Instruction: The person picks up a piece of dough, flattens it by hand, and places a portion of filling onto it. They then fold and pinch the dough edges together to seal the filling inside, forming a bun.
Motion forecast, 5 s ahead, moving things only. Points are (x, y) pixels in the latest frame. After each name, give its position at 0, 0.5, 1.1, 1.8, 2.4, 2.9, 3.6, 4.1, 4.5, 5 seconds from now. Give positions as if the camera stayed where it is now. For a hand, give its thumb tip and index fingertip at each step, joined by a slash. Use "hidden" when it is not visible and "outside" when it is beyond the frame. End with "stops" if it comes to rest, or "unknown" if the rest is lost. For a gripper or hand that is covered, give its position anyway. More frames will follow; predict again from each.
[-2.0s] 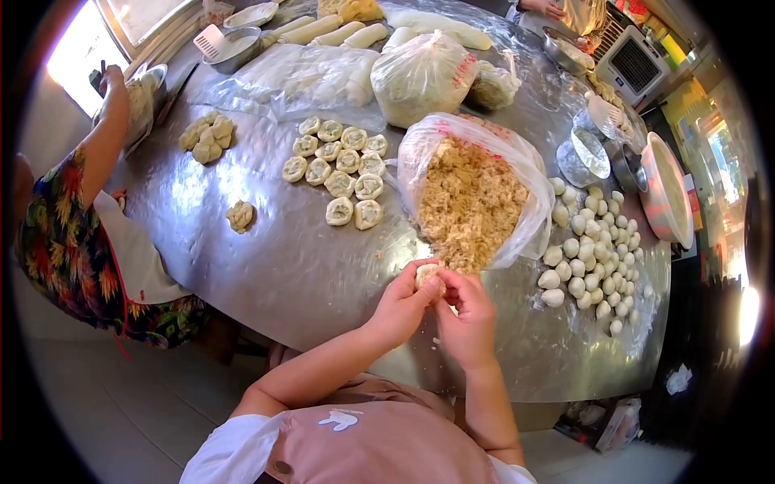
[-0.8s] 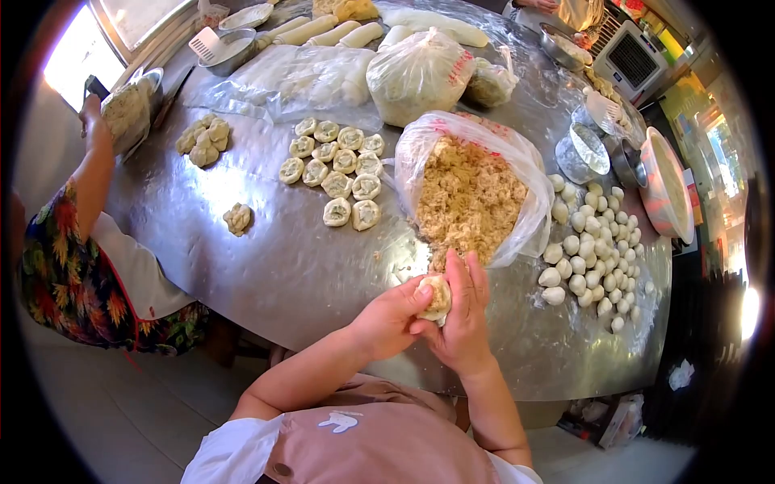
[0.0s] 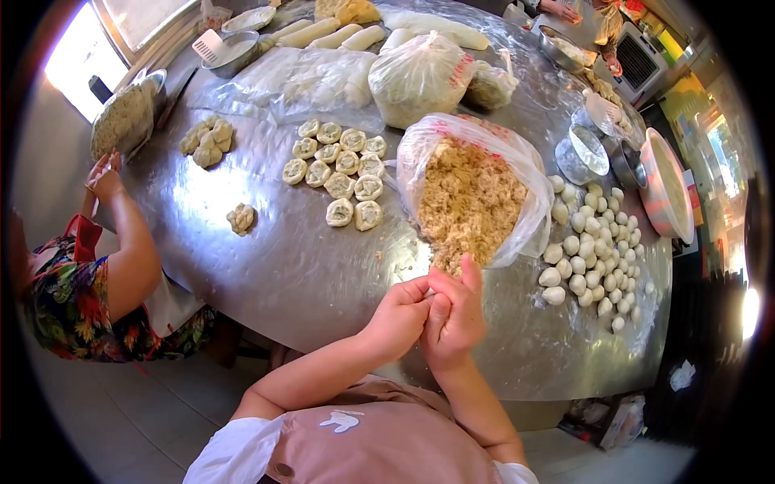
white filled dough piece: (440, 303) (456, 307) hidden hidden (424, 319) (413, 323) (413, 300) (417, 309) (451, 294) hidden
left hand: (443, 299)/(457, 284) (446, 299)/(464, 281) (460, 345)/(442, 260) (449, 362)/(466, 315) (430, 329)/(424, 321) (429, 304)/(429, 323) (351, 260)/(410, 262) (416, 290)/(434, 268) (412, 277)/(436, 258) (331, 241)/(308, 227)
right hand: (443, 293)/(438, 281) (502, 295)/(462, 248) (429, 298)/(464, 254) (447, 268)/(463, 241) (427, 320)/(433, 315) (457, 336)/(465, 321) (423, 301)/(419, 287) (435, 305)/(412, 296) (470, 290)/(448, 295) (522, 263)/(513, 255)

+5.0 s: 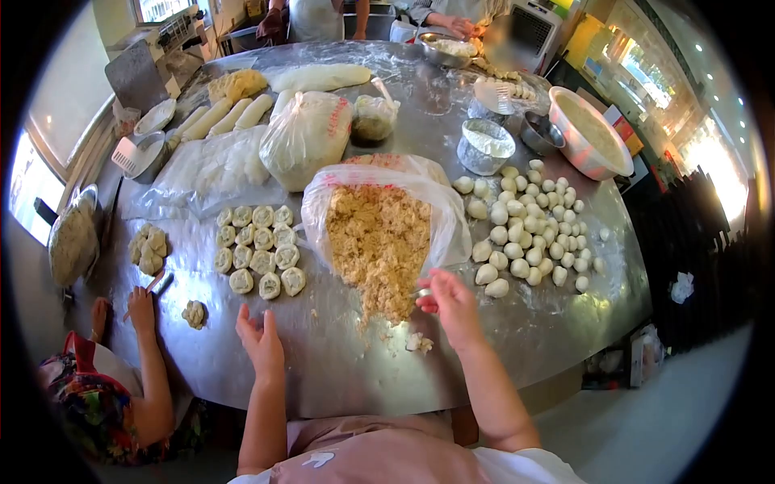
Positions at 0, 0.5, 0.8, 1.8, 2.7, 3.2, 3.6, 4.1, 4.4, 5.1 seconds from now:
white filled dough piece: (269, 286) (269, 286) (272, 291) (349, 317) (340, 328) (345, 346) (345, 355) (356, 339) hidden hidden
left hand: (267, 313)/(247, 306) (277, 287)/(260, 292) (280, 294)/(267, 291) (351, 313)/(362, 303) (346, 320)/(355, 309) (354, 335)/(367, 323) (358, 340)/(367, 320) (362, 346)/(364, 318) (352, 349)/(364, 314) (390, 393)/(378, 334)
right hand: (437, 277)/(430, 272) (406, 316)/(406, 307) (389, 319)/(392, 301) (363, 326)/(363, 313) (371, 320)/(370, 311) (339, 366)/(346, 320) (350, 346)/(349, 324) (385, 318)/(372, 293) (348, 338)/(338, 319) (359, 317)/(378, 277)

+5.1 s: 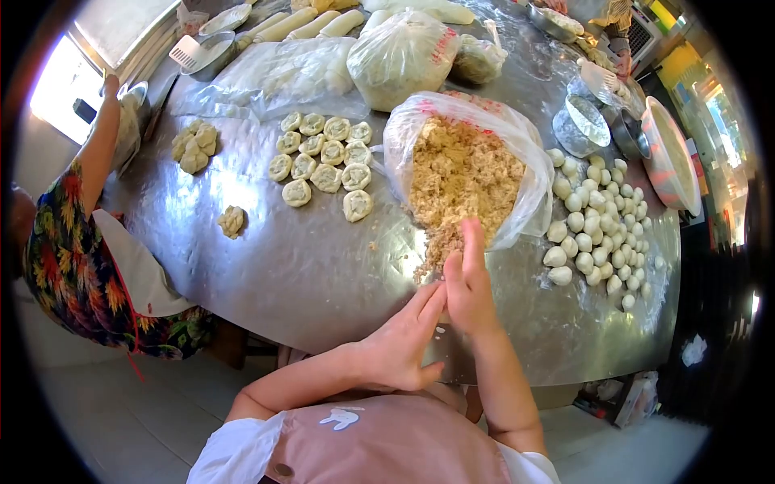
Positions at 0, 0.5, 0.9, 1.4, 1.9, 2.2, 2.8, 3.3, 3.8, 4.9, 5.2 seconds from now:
white filled dough piece: hidden hidden (425, 309) (418, 319) (402, 293) (413, 297) (433, 300) (601, 310) (606, 304) stops
white filled dough piece: (297, 192) (297, 192) (297, 192) (297, 192) (297, 192) (297, 192) (297, 192) (297, 192) (309, 201) (302, 268) (307, 267)
left hand: (442, 361)/(451, 291) (438, 333)/(453, 294) (428, 316)/(430, 303) (438, 304)/(446, 309) (361, 245)/(406, 282) (404, 265)/(435, 258) (437, 278)/(453, 290) (294, 204)/(273, 194) (311, 199)/(299, 197) (304, 261)/(303, 251) (310, 260)/(309, 250)
right hand: (435, 266)/(463, 226) (409, 308)/(437, 252) (422, 313)/(429, 301) (471, 316)/(477, 306) (417, 312)/(434, 280) (447, 291)/(411, 295) (429, 302)/(428, 285) (612, 319)/(596, 308) (442, 300)/(465, 270) (335, 295)/(354, 246) (380, 273)/(420, 237)

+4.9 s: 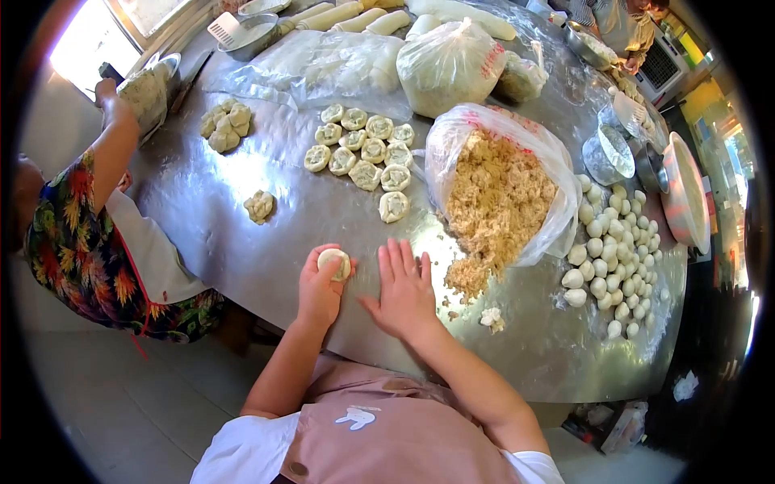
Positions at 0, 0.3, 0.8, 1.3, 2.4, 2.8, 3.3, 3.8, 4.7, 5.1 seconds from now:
white filled dough piece: (333, 264) (339, 263) (398, 289) (418, 295) (450, 285) (452, 286) (447, 286) (454, 302) (483, 290) hidden
portion of golden crumbly filling: hidden hidden (464, 285) (471, 281) (459, 277) (456, 277) (448, 282) hidden hidden hidden
left hand: (336, 257)/(335, 246) (342, 256)/(342, 246) (397, 285)/(405, 271) (420, 296)/(426, 279) (457, 284)/(459, 267) (462, 293)/(466, 270) (455, 292)/(459, 272) (457, 290)/(471, 283) (472, 298)/(483, 268) (478, 322)/(483, 258)
right hand: (364, 294)/(389, 247) (411, 277)/(454, 246) (456, 307)/(477, 281) (473, 292)/(485, 274) (463, 296)/(468, 282) (466, 299)/(475, 282) (481, 277)/(486, 272) (430, 322)/(462, 275) (514, 272)/(502, 245) (467, 283)/(459, 269)

